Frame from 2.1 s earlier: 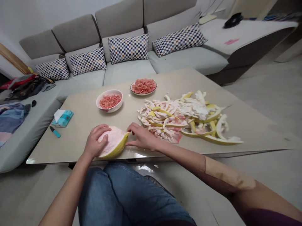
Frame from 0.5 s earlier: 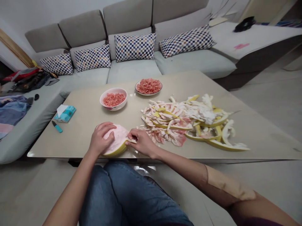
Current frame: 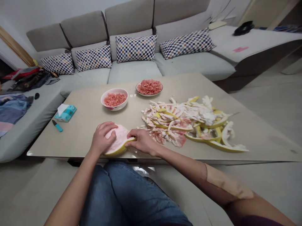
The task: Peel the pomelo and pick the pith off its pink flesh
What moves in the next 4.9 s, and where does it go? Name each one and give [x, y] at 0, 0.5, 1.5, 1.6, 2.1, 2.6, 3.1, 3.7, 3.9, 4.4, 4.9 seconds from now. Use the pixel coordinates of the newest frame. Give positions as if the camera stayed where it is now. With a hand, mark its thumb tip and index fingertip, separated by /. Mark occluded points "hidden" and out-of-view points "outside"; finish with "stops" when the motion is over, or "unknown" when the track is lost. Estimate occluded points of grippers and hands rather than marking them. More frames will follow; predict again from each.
small piece of pomelo rind: hidden hidden [135, 164] [146, 132] hidden hidden hidden hidden hidden hidden hidden
left hand: [114, 131]/[118, 128] [114, 131]/[119, 128] [112, 126]/[116, 125] [113, 126]/[116, 124] [115, 126]/[116, 122] [116, 126]/[117, 122] [116, 126]/[116, 123] [116, 125]/[116, 122] [116, 126]/[116, 122] [116, 124]/[115, 122] [121, 135]/[121, 127]
right hand: [125, 145]/[127, 141] [124, 149]/[127, 144] [139, 161]/[132, 161] [153, 134]/[147, 133] [125, 143]/[125, 135] [121, 144]/[127, 138] [121, 147]/[123, 139] [120, 148]/[123, 141] [118, 150]/[121, 144] [116, 150]/[120, 144] [131, 146]/[129, 138]

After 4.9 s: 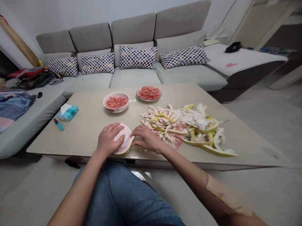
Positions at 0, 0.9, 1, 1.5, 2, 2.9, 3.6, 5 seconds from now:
partly peeled pomelo: [120, 139] [120, 137] [120, 137] [119, 136] [119, 137] [119, 136] [120, 138] [108, 137]
yellow strip of pomelo rind: hidden hidden hidden hidden [124, 152] [127, 149] [126, 151] [160, 114]
left hand: [122, 134]/[122, 127] [115, 130]/[117, 126] [115, 129]/[117, 126] [113, 127]/[115, 125] [114, 127]/[115, 125] [113, 127]/[113, 125] [116, 128]/[115, 126] [101, 125]/[102, 127]
right hand: [130, 145]/[129, 137] [123, 149]/[129, 144] [123, 148]/[128, 145] [123, 147]/[126, 146] [122, 149]/[125, 151] [124, 150]/[124, 146] [124, 151]/[124, 150] [120, 147]/[120, 135]

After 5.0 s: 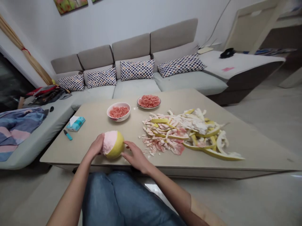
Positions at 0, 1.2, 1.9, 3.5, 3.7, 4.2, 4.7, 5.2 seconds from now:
left hand: [106, 133]/[107, 135] [114, 137]/[114, 132] [116, 134]/[117, 132] [112, 133]/[113, 132] [112, 134]/[114, 132] stops
right hand: [123, 154]/[123, 142] [128, 154]/[127, 147] [125, 145]/[126, 141] unknown

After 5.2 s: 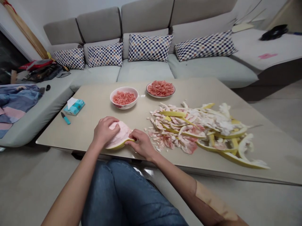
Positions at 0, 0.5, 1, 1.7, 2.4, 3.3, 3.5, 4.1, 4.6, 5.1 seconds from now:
right hand: [125, 141]/[131, 141] [122, 141]/[127, 141] [121, 144]/[124, 143] [126, 142]/[129, 136] [125, 143]/[128, 142] [161, 129]/[157, 126] [168, 121]/[170, 111] [122, 142]/[127, 140] [119, 144]/[122, 138] [121, 145]/[120, 144]

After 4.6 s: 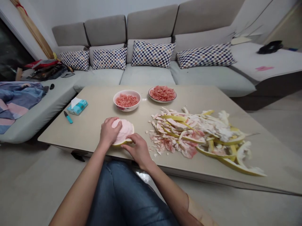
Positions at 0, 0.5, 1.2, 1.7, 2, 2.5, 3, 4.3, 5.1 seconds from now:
partly peeled pomelo: [122, 132] [122, 133] [121, 132] [120, 133] [120, 133] [120, 133] [120, 135] [118, 134] [112, 137]
curved strip of pomelo rind: hidden [126, 147] [125, 147] hidden hidden hidden [131, 140] [120, 153] hidden
left hand: [119, 122]/[119, 119] [120, 122]/[120, 119] [119, 120]/[118, 118] [118, 123]/[122, 121] [119, 122]/[121, 120] [118, 122]/[119, 121] [122, 125]/[117, 120] [115, 123]/[116, 120] [105, 127]/[107, 123]
right hand: [122, 145]/[125, 139] [124, 145]/[123, 145] [120, 146]/[121, 147] [126, 147]/[127, 141] [125, 144]/[127, 142] [123, 147]/[125, 145] [132, 140]/[133, 139] [115, 156]/[113, 155] [144, 138]/[143, 128]

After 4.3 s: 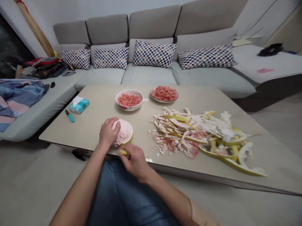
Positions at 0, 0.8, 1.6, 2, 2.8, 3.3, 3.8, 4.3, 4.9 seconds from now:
partly peeled pomelo: [121, 133] [115, 136] [126, 139] [132, 140] [128, 133] stops
left hand: [118, 122]/[119, 119] [108, 126]/[110, 122] [125, 139]/[128, 126] [131, 144]/[134, 127] [131, 127]/[131, 119] [134, 125]/[133, 120] stops
right hand: [119, 155]/[117, 154] [148, 138]/[147, 127] [133, 151]/[139, 138] [139, 147]/[137, 145] [139, 141]/[140, 134] [139, 142]/[141, 137] [139, 143]/[143, 141] [139, 142]/[141, 138] [138, 144]/[141, 139]

